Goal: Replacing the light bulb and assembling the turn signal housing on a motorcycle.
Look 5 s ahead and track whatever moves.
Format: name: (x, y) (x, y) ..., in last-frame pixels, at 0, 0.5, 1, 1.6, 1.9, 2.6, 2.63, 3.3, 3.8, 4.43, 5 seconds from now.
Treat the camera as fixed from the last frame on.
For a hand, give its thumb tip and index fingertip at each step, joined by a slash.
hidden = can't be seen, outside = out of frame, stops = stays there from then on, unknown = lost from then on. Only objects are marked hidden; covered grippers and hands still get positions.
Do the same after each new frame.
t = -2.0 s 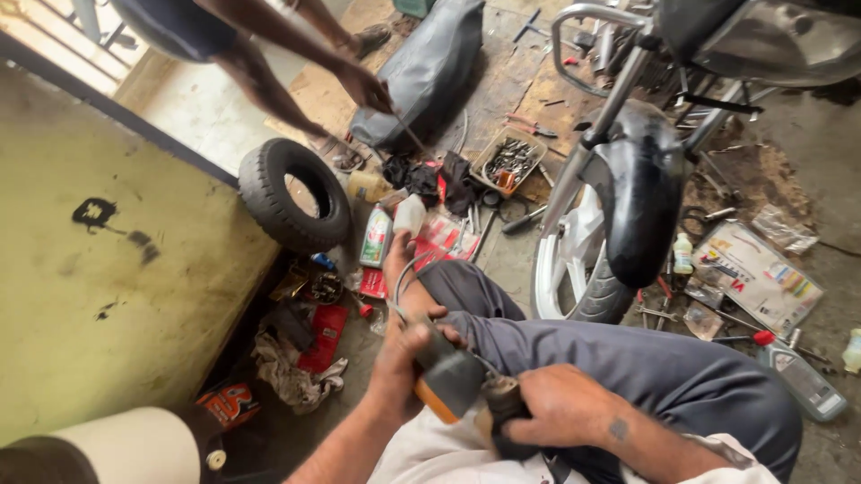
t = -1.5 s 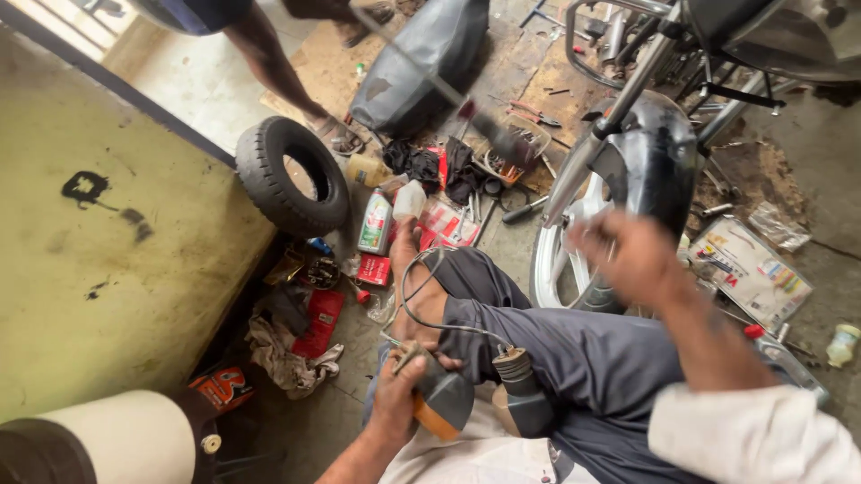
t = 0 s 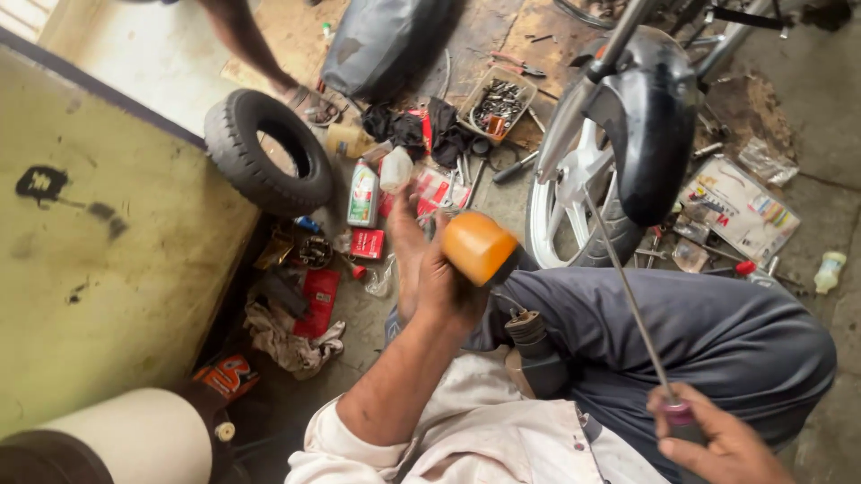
turn signal with orange lens: (478, 251) (515, 233) (413, 223) (441, 221) (444, 228) (427, 248) (427, 248) (413, 235) (432, 227) (421, 249) (420, 253)
long screwdriver with purple-gray handle: (648, 343) (621, 361) (654, 361) (720, 313) (698, 293) (705, 258) (688, 265) (511, 67) (677, 279) (631, 304) hidden
small light bulb: hidden hidden (615, 386) (638, 388) (636, 371) (626, 317) (614, 321) hidden hidden hidden hidden
left hand: (440, 215)/(428, 196) (456, 204)/(451, 193) (358, 182)/(401, 174) (394, 171)/(428, 176) (402, 183)/(426, 184) (389, 205)/(403, 196) (391, 205)/(405, 196) (362, 205)/(391, 193) (385, 208)/(401, 190) (385, 227)/(392, 198) (389, 232)/(396, 201)
right hand: (663, 446)/(657, 404) (614, 419)/(606, 389) (649, 436)/(626, 425) (707, 425)/(681, 427) (699, 411)/(676, 413) (683, 349)/(659, 350) (671, 352)/(647, 352) (516, 123)/(508, 126) (678, 391)/(672, 362) (630, 347)/(623, 304) (489, 195)/(496, 196)

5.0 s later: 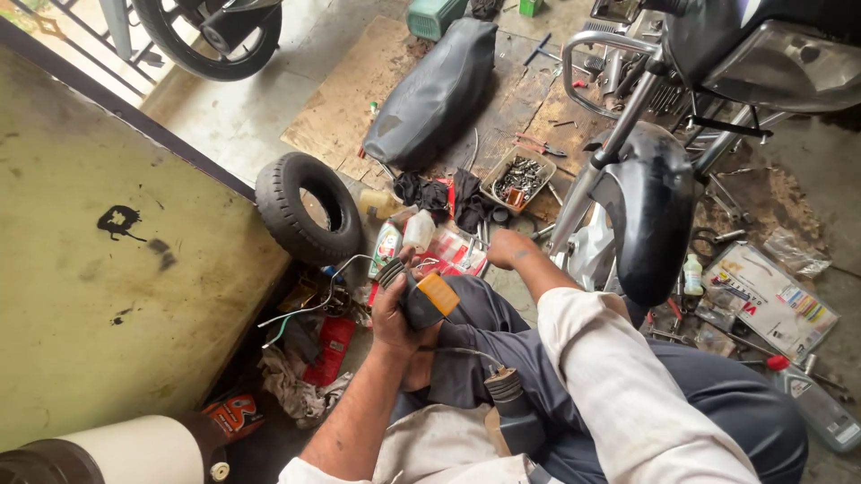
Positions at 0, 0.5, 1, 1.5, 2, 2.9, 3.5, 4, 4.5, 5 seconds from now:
turn signal with orange lens: (425, 298) (423, 298) (423, 295) (425, 297) (427, 295) (419, 288) (417, 281) (411, 288) stops
long screwdriver with purple-gray handle: hidden hidden hidden hidden (483, 229) (558, 286) (602, 268) (648, 275) (627, 282) (625, 283)
left hand: (398, 277)/(405, 251) (396, 275)/(403, 252) (398, 275)/(408, 251) (399, 273)/(409, 251) (391, 272)/(410, 257) (386, 282)/(407, 253) (388, 269)/(403, 249) (386, 275)/(387, 247) (383, 277)/(386, 251) (386, 277)/(406, 258)
right hand: (492, 251)/(499, 252) (495, 255)/(499, 255) (485, 254)/(500, 253) (483, 259)/(500, 257) (514, 256)/(508, 241) (592, 331)/(589, 297) (644, 327)/(641, 289) (697, 351)/(690, 302) (677, 352)/(671, 306) (670, 351)/(663, 307)

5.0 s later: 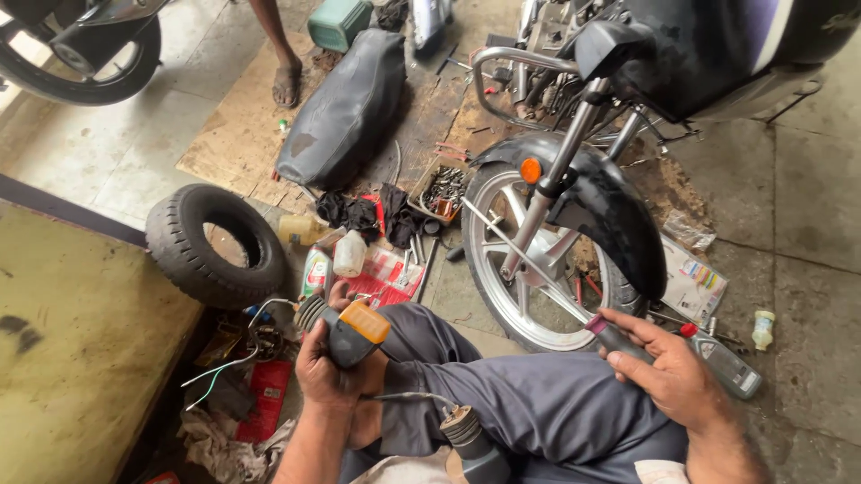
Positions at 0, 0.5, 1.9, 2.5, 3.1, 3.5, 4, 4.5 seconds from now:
long screwdriver with purple-gray handle: (565, 296) (563, 296) (555, 299) (545, 307) (544, 309) (547, 312) (563, 311) (566, 319)
right hand: (614, 359)/(602, 315) (607, 359)/(596, 314) (612, 363)/(595, 316) (605, 377)/(589, 328) (601, 376)/(585, 327) (604, 373)/(586, 325) (614, 371)/(596, 323) (621, 379)/(602, 329)

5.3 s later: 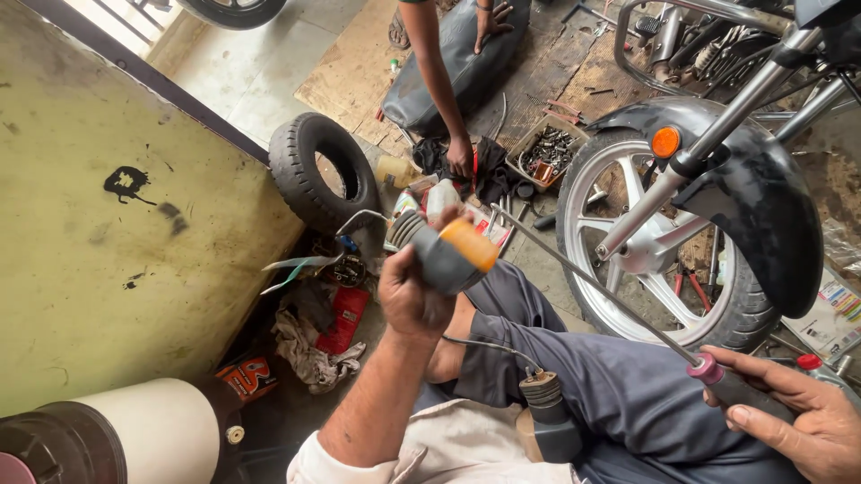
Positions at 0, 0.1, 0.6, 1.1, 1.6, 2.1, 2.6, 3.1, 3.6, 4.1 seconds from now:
turn signal with orange lens: (451, 255) (461, 232) (439, 225) (429, 232) (453, 355) (504, 432) (503, 415) (519, 421) stops
turn signal with faded beige lens: (549, 425) (549, 425) (549, 425) (549, 425) (549, 425) (573, 409) (766, 383) (773, 392) (704, 355) (458, 260)
long screwdriver with purple-gray handle: (659, 331) (661, 329) (668, 329) (662, 341) (600, 311) (610, 350) (851, 219) (717, 224) (595, 219) (622, 371)
left hand: (407, 246)/(435, 206) (413, 233)/(435, 202) (398, 230)/(396, 200) (377, 233)/(391, 206) (440, 336)/(448, 305) (484, 388)/(499, 366) (510, 396)/(515, 372) (630, 419)/(631, 358) (679, 408)/(729, 300) (479, 278)/(450, 242)
right hand: (739, 413)/(719, 358) (739, 411)/(721, 357) (751, 413)/(725, 358) (736, 410)/(714, 356) (587, 403)/(598, 365) (585, 387)/(606, 355) (840, 326)/(836, 306) (724, 295)/(691, 283) (622, 320)/(602, 303) (670, 435)/(660, 377)

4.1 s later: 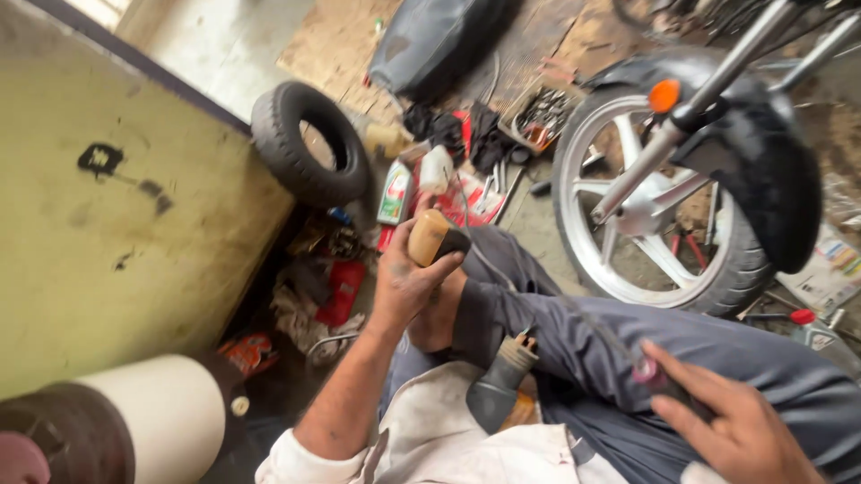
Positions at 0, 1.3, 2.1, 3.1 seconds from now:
turn signal with faded beige lens: (436, 239) (445, 262) (431, 277) (435, 281)
long screwdriver with purple-gray handle: (612, 342) (607, 400) (591, 402) (609, 388)
left hand: (461, 256)/(429, 220) (465, 280)/(440, 223) (449, 291)/(425, 242) (450, 300)/(427, 242)
right hand: (661, 403)/(651, 345) (681, 458)/(639, 454) (677, 464)/(652, 430) (677, 449)/(655, 413)

